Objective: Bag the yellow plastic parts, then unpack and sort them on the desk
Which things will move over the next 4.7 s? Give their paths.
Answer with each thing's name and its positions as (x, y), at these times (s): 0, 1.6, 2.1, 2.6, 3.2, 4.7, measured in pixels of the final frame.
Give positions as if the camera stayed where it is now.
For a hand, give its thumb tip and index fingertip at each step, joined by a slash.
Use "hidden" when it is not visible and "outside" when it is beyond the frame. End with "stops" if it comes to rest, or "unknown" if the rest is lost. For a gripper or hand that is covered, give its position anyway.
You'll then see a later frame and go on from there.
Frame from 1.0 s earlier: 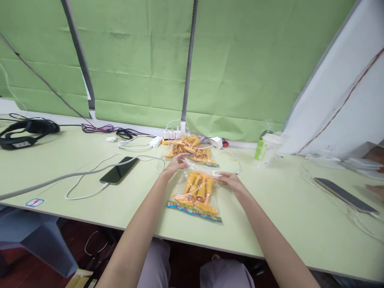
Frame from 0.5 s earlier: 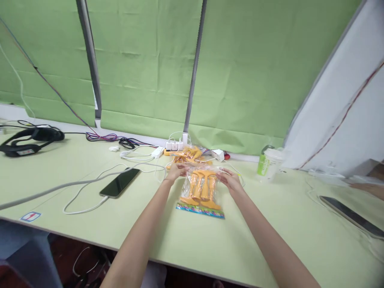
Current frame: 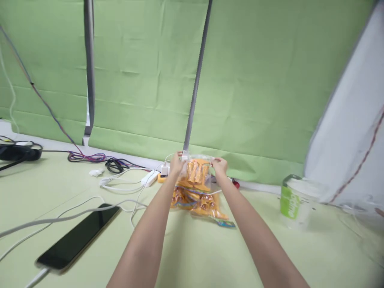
clear zip bag with colorful strip: (196, 174) (213, 250) stops
clear zip bag with colorful strip: (180, 198) (180, 198) (180, 198) (175, 197) (177, 197) (187, 232)
clear zip bag with colorful strip: (210, 208) (210, 208) (210, 208) (212, 209) (215, 216) (215, 216)
left hand: (185, 160)/(183, 153) (163, 231)/(168, 207) (171, 232)/(175, 214) (174, 218)/(180, 215) (174, 223)/(182, 225) (171, 207)/(168, 210)

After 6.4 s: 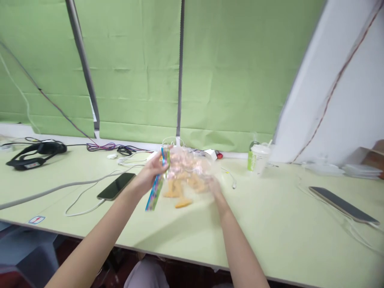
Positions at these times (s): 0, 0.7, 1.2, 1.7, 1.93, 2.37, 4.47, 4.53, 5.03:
clear zip bag with colorful strip: (180, 176) (74, 168) (107, 171) stops
clear zip bag with colorful strip: hidden (197, 167) (198, 166) (196, 165) (194, 170) (199, 192) (202, 233) (180, 261) (98, 172)
left hand: (171, 164)/(170, 150) (74, 172)/(75, 172) (116, 178)/(114, 172) (190, 178)/(194, 178) (183, 176)/(185, 177) (187, 178)/(182, 184) (185, 184)/(186, 173) (177, 210)/(182, 199) (74, 168)/(75, 168)

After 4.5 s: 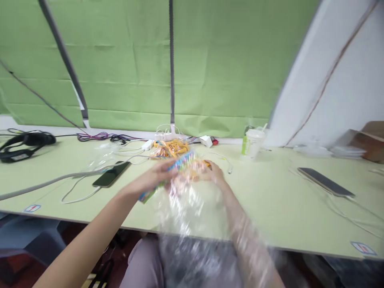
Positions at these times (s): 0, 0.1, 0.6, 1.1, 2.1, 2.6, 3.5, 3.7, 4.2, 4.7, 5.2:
clear zip bag with colorful strip: (192, 212) (172, 237) (89, 161) (95, 159) stops
yellow T-handle corkscrew: hidden (186, 168) (186, 168) (186, 168) (186, 168) (188, 169) (186, 165) (184, 169) (183, 169) (181, 163) (171, 156)
yellow corkscrew cap: hidden (193, 176) (193, 176) (193, 176) (193, 176) (198, 167) (201, 167) (199, 170) (199, 170) (201, 167) (199, 169)
yellow T-handle corkscrew: (161, 171) (161, 171) (161, 171) (161, 171) (151, 167) (130, 173) stops
yellow T-handle corkscrew: (173, 182) (173, 182) (173, 182) (173, 182) (157, 185) (140, 182) stops
yellow T-handle corkscrew: hidden hidden (182, 173) (182, 173) (168, 178) (154, 175) stops
left hand: (178, 168)/(179, 158) (171, 193)/(176, 183) (64, 159)/(65, 159) (97, 159)/(85, 155) (174, 178)/(178, 167) (185, 171)/(187, 169) (186, 169)/(187, 165) (184, 164)/(182, 174) (181, 163)/(182, 166) (185, 169)/(187, 161) (171, 152)/(171, 158)

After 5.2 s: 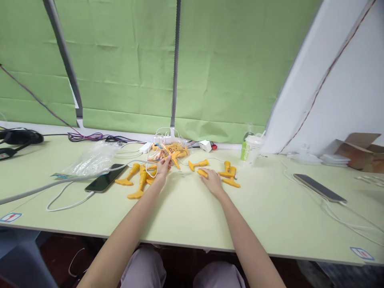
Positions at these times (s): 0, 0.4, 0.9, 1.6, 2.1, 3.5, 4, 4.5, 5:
yellow T-handle corkscrew: (175, 159) (182, 175) (183, 168) (188, 170) stops
yellow T-handle corkscrew: (194, 166) (194, 166) (194, 166) (187, 163) (189, 158) (177, 167) (180, 171) stops
yellow corkscrew cap: (204, 163) (204, 163) (204, 163) (201, 165) (204, 163) (211, 170) (208, 175) stops
yellow corkscrew cap: (232, 170) (232, 170) (232, 170) (232, 170) (232, 170) (232, 170) (232, 170) (233, 169) (215, 167)
left hand: (173, 155)/(172, 162) (182, 167)/(179, 168) (186, 172)/(186, 176) (178, 162)/(182, 156) (183, 163)/(183, 156) (177, 162)/(174, 171) (180, 173)/(172, 161) (172, 164)/(173, 159) (168, 162)/(171, 159)
right hand: (201, 176)/(200, 170) (202, 174)/(206, 170) (209, 166)/(203, 162) (199, 167)/(202, 164) (201, 167)/(206, 164) (214, 168)/(217, 165) (210, 182)/(209, 177) (224, 183)/(226, 174) (225, 174)/(226, 171)

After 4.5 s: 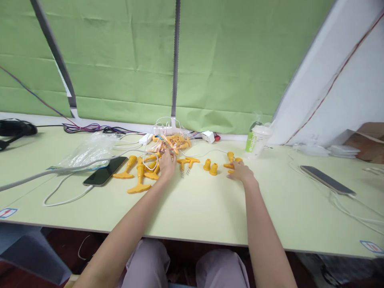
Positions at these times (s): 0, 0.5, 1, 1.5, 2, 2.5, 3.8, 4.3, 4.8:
yellow T-handle corkscrew: (235, 170) (239, 168) (211, 151) (210, 151) (212, 153) (199, 168) (184, 159) (185, 154) (180, 157)
yellow corkscrew cap: (238, 162) (220, 160) (196, 158) (194, 156) (198, 163) (201, 186) (198, 167) (203, 167) (225, 165)
left hand: (174, 156)/(174, 151) (169, 154)/(173, 152) (198, 165)/(195, 153) (189, 154)/(190, 167) (200, 171)/(197, 158) (193, 163)/(197, 157) (181, 151)/(181, 151) (183, 153)/(182, 157) (180, 152)/(178, 157)
right hand: (228, 176)/(230, 166) (229, 167)/(230, 163) (217, 147)/(215, 150) (213, 149)/(213, 147) (215, 148)/(213, 147) (198, 158)/(198, 155) (193, 170)/(191, 163) (199, 169)/(195, 162) (220, 161)/(220, 159)

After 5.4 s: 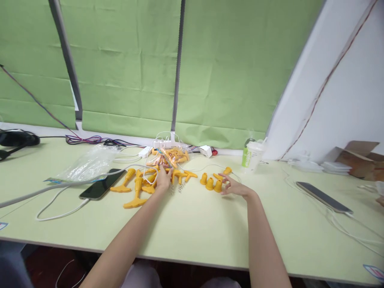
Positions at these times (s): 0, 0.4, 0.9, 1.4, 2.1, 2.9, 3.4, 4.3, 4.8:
yellow T-handle corkscrew: (221, 176) (221, 176) (224, 171) (233, 159) (201, 171) (184, 173) (190, 168) (187, 170) (189, 163)
yellow corkscrew cap: (227, 171) (227, 171) (231, 168) (218, 163) (213, 186) (197, 178) (205, 176) (202, 176) (206, 174)
left hand: (173, 168)/(169, 167) (177, 173)/(173, 166) (176, 168)/(174, 167) (180, 165)/(180, 158) (197, 170)/(200, 168) (185, 166)/(181, 161) (187, 166)/(186, 166) (186, 167)/(184, 169) (182, 174)/(186, 162)
right hand: (221, 191)/(218, 174) (222, 180)/(219, 174) (229, 179)/(222, 170) (242, 159)/(234, 158) (208, 166)/(199, 169) (196, 177)/(192, 171) (197, 176)/(195, 175) (195, 178)/(193, 176) (198, 174)/(198, 170)

